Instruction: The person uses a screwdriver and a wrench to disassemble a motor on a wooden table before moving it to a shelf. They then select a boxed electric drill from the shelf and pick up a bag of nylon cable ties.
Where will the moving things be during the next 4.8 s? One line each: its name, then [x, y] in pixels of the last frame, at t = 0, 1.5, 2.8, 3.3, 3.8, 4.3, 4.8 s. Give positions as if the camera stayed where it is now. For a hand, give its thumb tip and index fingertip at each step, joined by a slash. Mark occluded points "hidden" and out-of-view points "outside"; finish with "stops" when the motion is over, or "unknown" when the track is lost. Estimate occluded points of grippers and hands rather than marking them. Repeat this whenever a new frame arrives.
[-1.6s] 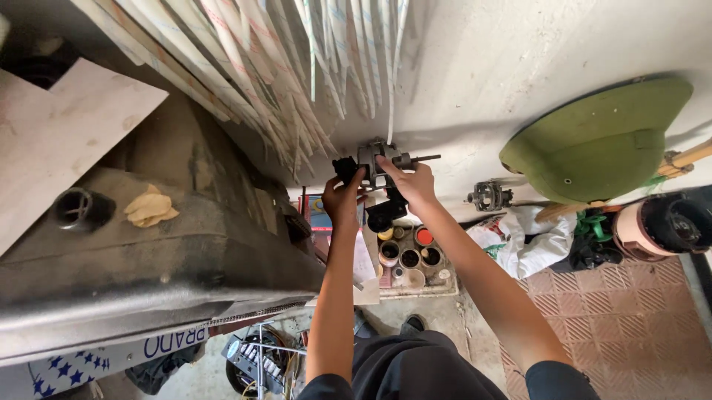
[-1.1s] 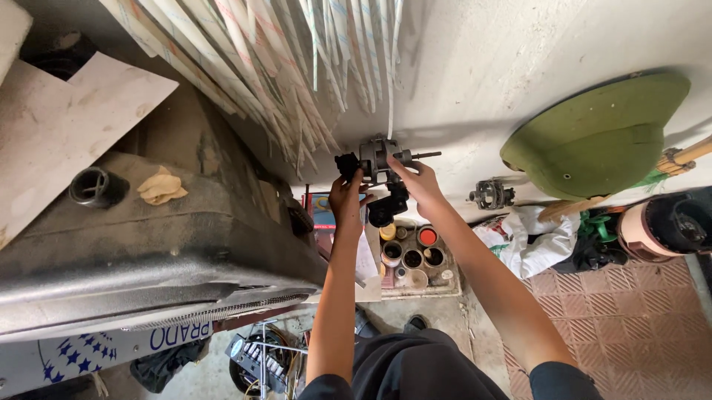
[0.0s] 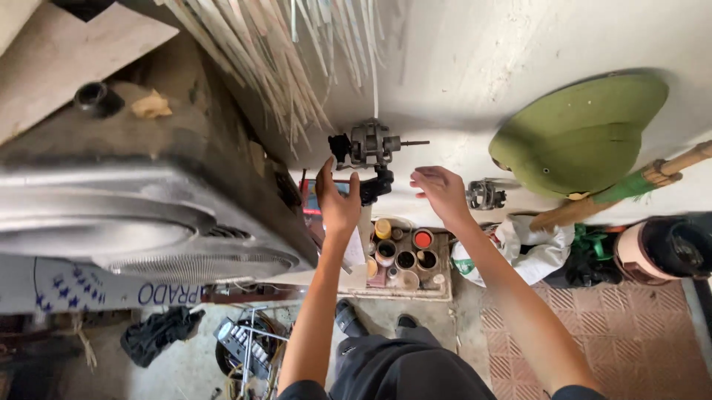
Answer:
left hand: [355, 174]/[332, 155] outside outside outside outside outside outside
right hand: [415, 173]/[415, 171] [136, 392]/outside outside outside outside outside outside

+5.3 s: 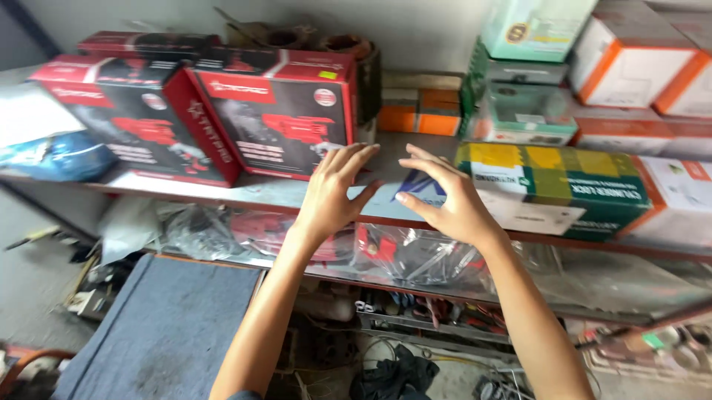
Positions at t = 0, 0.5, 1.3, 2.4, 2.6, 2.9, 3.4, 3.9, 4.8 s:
red and black electric drill box with yellow sticker: [280, 113] [280, 113] [296, 85] [320, 208] [327, 392] outside outside outside outside
left hand: [379, 185]/[376, 145] [318, 146]/[308, 114] [313, 108]/[305, 44] [365, 203]/[369, 127] [372, 265]/[389, 177] [434, 387]/[470, 293] outside outside unknown
right hand: [401, 199]/[403, 162] [372, 166]/[385, 123] [365, 110]/[381, 51] [433, 231]/[476, 170] [458, 316]/[534, 263] outside outside unknown

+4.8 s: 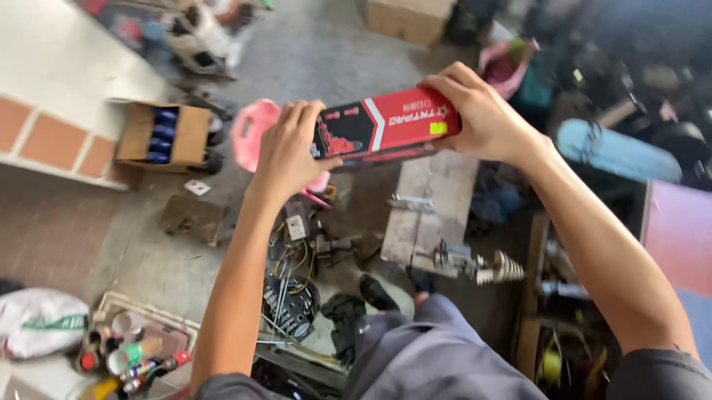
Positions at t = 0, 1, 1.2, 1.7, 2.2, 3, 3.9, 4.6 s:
red and black electric drill box with yellow sticker: [384, 128] [455, 103] [457, 100] [461, 100] [460, 99] [457, 100] [450, 96] [450, 96]
left hand: [336, 163]/[322, 110] [421, 114]/[429, 90] [424, 108]/[434, 85] [432, 105]/[441, 84] [434, 103]/[442, 81] [430, 110]/[440, 82] [438, 102]/[447, 69] [329, 127]/[315, 78]
right hand: [433, 149]/[420, 83] [483, 116]/[483, 91] [482, 113]/[482, 90] [486, 111]/[485, 89] [489, 112]/[488, 88] [475, 117]/[486, 90] [474, 109]/[481, 77] [349, 116]/[333, 74]

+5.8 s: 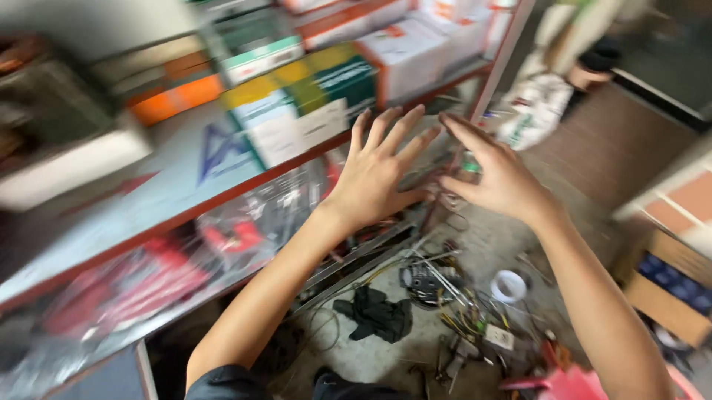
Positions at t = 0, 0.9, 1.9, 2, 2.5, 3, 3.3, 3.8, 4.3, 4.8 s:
left hand: [427, 198]/[436, 129] outside outside outside outside outside unknown
right hand: [440, 182]/[445, 113] outside outside outside outside outside outside outside outside outside

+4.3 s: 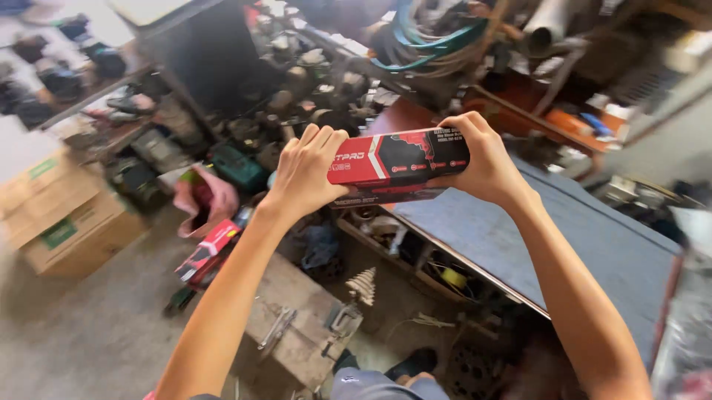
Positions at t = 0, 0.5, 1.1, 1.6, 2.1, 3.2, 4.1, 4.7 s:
red and black electric drill box: [395, 164] [270, 197] [225, 218] [226, 223] [230, 225] [222, 209] stops
left hand: [351, 187]/[344, 138] [251, 233]/[221, 200] [210, 252]/[191, 229] [217, 248]/[205, 231] [219, 248]/[208, 233] [219, 213]/[206, 187] [452, 163]/[485, 115] outside
right hand: [431, 185]/[440, 125] [313, 195]/[292, 156] [259, 206]/[237, 184] [259, 211]/[242, 195] [260, 213]/[245, 200] [256, 190]/[242, 163] [488, 184]/[522, 145] outside

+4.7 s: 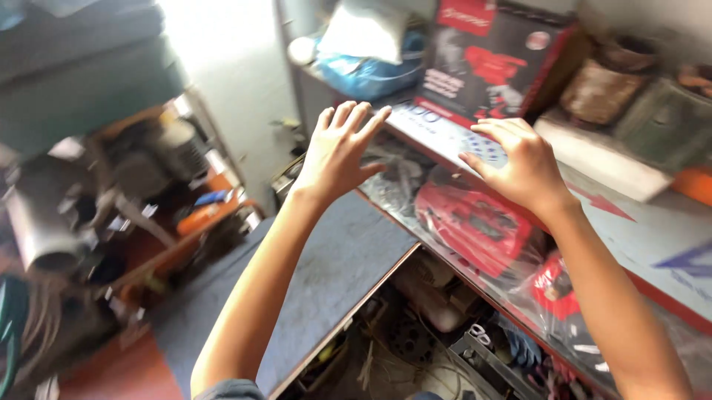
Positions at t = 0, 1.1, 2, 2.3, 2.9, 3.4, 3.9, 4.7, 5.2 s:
red and black electric drill box: [489, 64] [425, 61] [448, 32] [457, 34] [367, 94] [217, 353] outside outside outside
left hand: [381, 169]/[386, 106] [420, 60]/[425, 1] [415, 58]/outside [418, 56]/[425, 8] [319, 127]/[305, 64] [196, 387]/[146, 361] outside outside outside
right hand: [462, 157]/[477, 128] [451, 53]/[476, 13] [460, 60]/[486, 10] [469, 57]/[498, 14] [388, 110]/[403, 49] [260, 302]/[221, 261] outside outside outside

